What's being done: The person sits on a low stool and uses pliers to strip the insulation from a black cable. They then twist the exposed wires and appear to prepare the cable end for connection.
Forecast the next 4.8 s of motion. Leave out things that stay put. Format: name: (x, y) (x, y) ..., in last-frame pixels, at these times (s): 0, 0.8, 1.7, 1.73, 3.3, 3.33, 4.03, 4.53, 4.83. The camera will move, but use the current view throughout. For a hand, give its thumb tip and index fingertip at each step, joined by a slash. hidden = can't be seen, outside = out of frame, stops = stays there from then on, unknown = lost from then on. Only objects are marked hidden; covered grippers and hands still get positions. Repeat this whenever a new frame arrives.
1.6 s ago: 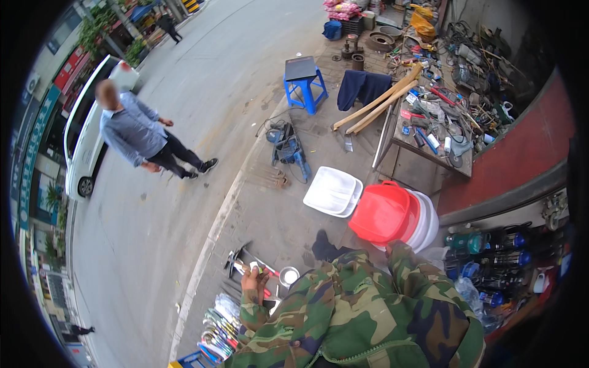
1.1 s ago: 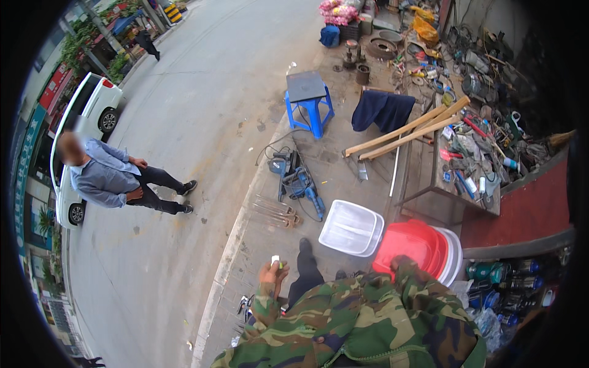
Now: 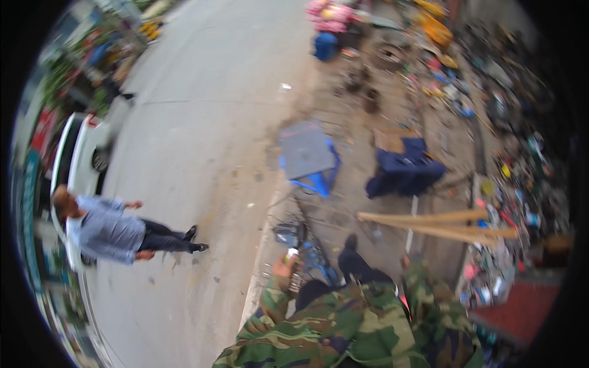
green and white plug: (292, 254) (305, 143) (320, 100) (321, 100) (362, 82) (362, 82) (299, 177) (304, 190) (301, 191)
black induction cooktop: (306, 151) (306, 151) (306, 151) (306, 151) (306, 151) (306, 151) (298, 154) (296, 163) (295, 163)
left hand: (295, 255)/(296, 254) (307, 143)/(307, 145) (315, 96)/(321, 101) (313, 96)/(321, 100) (358, 77)/(361, 80) (358, 77)/(361, 80) (291, 168)/(294, 169) (291, 185)/(296, 185) (288, 187)/(292, 184)
right hand: (402, 254)/(403, 257) (398, 203)/(398, 208) (389, 101)/(391, 105) (389, 98)/(391, 102) (376, 88)/(374, 90) (375, 87)/(373, 88) (329, 92)/(327, 96) (308, 120)/(307, 128) (307, 123)/(306, 131)

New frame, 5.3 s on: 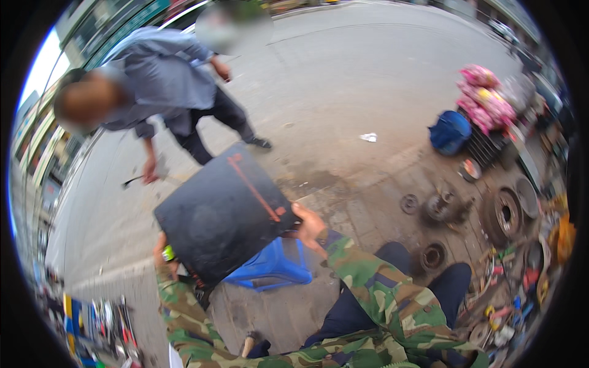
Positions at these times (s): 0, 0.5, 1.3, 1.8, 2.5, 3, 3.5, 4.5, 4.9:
green and white plug: (168, 253) (241, 167) (537, 261) (528, 308) (475, 353) (454, 352) (458, 340) (494, 281) (494, 274)
black induction cooktop: (224, 215) (403, 163) (540, 304) hidden outside outside outside outside outside
black power cord: hidden hidden hidden hidden hidden hidden (452, 341) (432, 309) (434, 306)
left hand: (163, 234)/(175, 229) (265, 144)/(277, 129) (554, 251)/(555, 253) unknown
right hand: (295, 205)/(283, 205) (510, 247)/(499, 229) unknown

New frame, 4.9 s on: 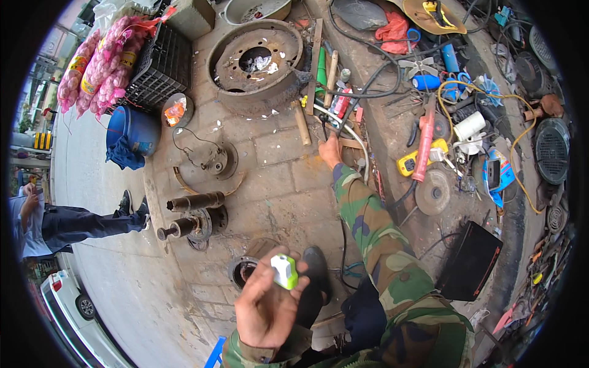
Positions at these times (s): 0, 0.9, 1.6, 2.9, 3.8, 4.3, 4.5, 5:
green and white plug: (284, 271) (266, 287) (257, 298) hidden (342, 300) (317, 302) (312, 296) (309, 302)
black power cord: (343, 244) (320, 240) (297, 342) (342, 297) (350, 323) (339, 316) (342, 319) (378, 314)
black power plug: (323, 119) (279, 134) (281, 266) (333, 244) (373, 251) (336, 243) (327, 235) (321, 242)
left hand: (267, 270)/(285, 251) (239, 260)/(261, 262) (277, 295)/(261, 274) (334, 257)/(322, 252) (371, 275)/(358, 252) (335, 267)/(316, 249) (325, 262)/(308, 247) (320, 268)/(300, 252)
right hand: (320, 140)/(329, 134) (283, 164)/(285, 156) (299, 286)/(288, 266) (441, 327)/(440, 327) (339, 298)/(339, 292) (331, 277)/(333, 269) (321, 290)/(321, 285) (333, 270)/(335, 262)

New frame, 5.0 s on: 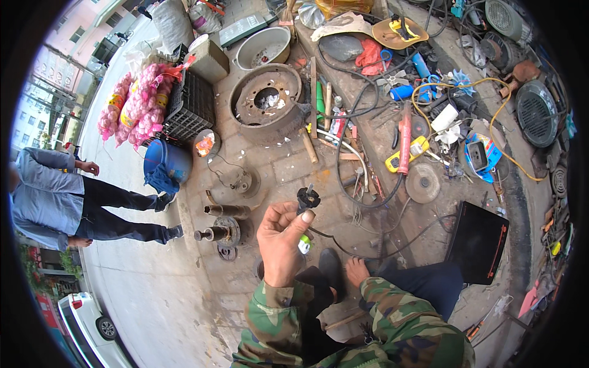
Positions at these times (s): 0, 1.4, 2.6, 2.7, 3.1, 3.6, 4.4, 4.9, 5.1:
green and white plug: (304, 244) hidden (351, 237) (349, 235) (337, 228) (340, 229) hidden hidden hidden
black power cord: (359, 256) (342, 299) (349, 292) (347, 296) (341, 297) (340, 300) (350, 301) stops
black power plug: (307, 198) (359, 189) (381, 181) (374, 175) (355, 168) (357, 168) (369, 181) stops
teal-handled pliers: hidden (382, 291) (395, 214) (394, 211) (378, 218) (375, 204) stops
left hand: (308, 215)/(295, 207) (355, 206)/(343, 194) (364, 210)/(364, 205) (360, 205)/(360, 202) (343, 197)/(344, 194) (345, 199)/(344, 192) (354, 205)/(353, 205) stops
right hand: (350, 271)/(351, 265) (376, 265)/(375, 273) (391, 191)/(385, 191) (389, 199)/(382, 194) (370, 224)/(366, 216) (377, 223)/(368, 197) (377, 220)/(362, 194) (374, 224)/(358, 202) (366, 221)/(361, 204)

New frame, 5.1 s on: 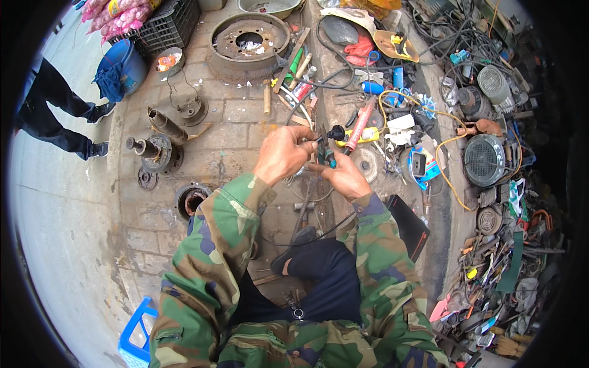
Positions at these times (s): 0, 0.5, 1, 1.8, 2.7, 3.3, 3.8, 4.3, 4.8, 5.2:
green and white plug: hidden hidden hidden (284, 152) (282, 153) (286, 155) (292, 163) (289, 164) (289, 170) (287, 171)
black power cord: (283, 246) (283, 246) (284, 244) (283, 201) (276, 208) (278, 207) (291, 230) stops
black power plug: (336, 133) (338, 136) (339, 136) (302, 100) (304, 113) (309, 109) (319, 124) (313, 126) (315, 132) (313, 134)
teal-handled pliers: (327, 156) (328, 158) (328, 156) (317, 163) (311, 158) (326, 151) (325, 148) (320, 151) stops
left hand: (312, 145)/(310, 143) (313, 149)/(311, 143) (313, 147)/(310, 145) (301, 123)/(300, 124) (302, 126)/(298, 124) (302, 126)/(300, 129) (313, 138)/(308, 142) (311, 141)/(306, 145) (313, 148)/(308, 152) (311, 150)/(307, 154)
right hand: (316, 168)/(313, 152) (317, 168)/(318, 149) (325, 168)/(324, 148) (314, 176)/(314, 175) (311, 177)/(311, 159) (330, 166)/(328, 140) (330, 163)/(331, 135) (322, 168)/(327, 136) (321, 166)/(323, 140) (314, 163)/(318, 154)

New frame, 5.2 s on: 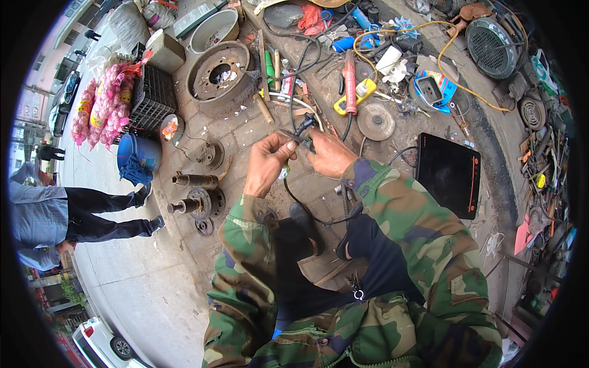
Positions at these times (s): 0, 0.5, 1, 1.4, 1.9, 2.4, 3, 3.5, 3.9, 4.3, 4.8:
green and white plug: (283, 172) (283, 171) (279, 171) (273, 170) (267, 169) (266, 168) (269, 164) (290, 159) (296, 150) (308, 150) (336, 163)
black power cord: (316, 219) (317, 219) (319, 213) (319, 206) (317, 204) (310, 203) (321, 198) (327, 200) (332, 203) (343, 201) (331, 230)
black power plug: (308, 121) (308, 118) (289, 166) (289, 166) (289, 166) (289, 166) (289, 166) (289, 166) (289, 166) hidden hidden
teal-handled pliers: (305, 143) (309, 143) (314, 129) (311, 134) (315, 142) (308, 146) (376, 136) (454, 251) stops
left hand: (294, 143)/(294, 148) (296, 144)/(296, 148) (292, 144)/(291, 140) (283, 147)/(282, 141) (277, 145)/(275, 140) (275, 142)/(270, 139) (277, 136)/(271, 140) (302, 133)/(298, 135) (309, 128)/(304, 130) (322, 129)/(317, 128) (357, 140)/(354, 136)
right hand: (309, 150)/(310, 139) (311, 151)/(318, 144) (299, 138)/(304, 142) (299, 146)/(301, 143) (308, 153)/(317, 142) (312, 160)/(318, 146) (362, 150)/(369, 133) (443, 244)/(445, 254) (407, 261)/(418, 258) (356, 265)/(360, 258) (386, 303)/(391, 298)

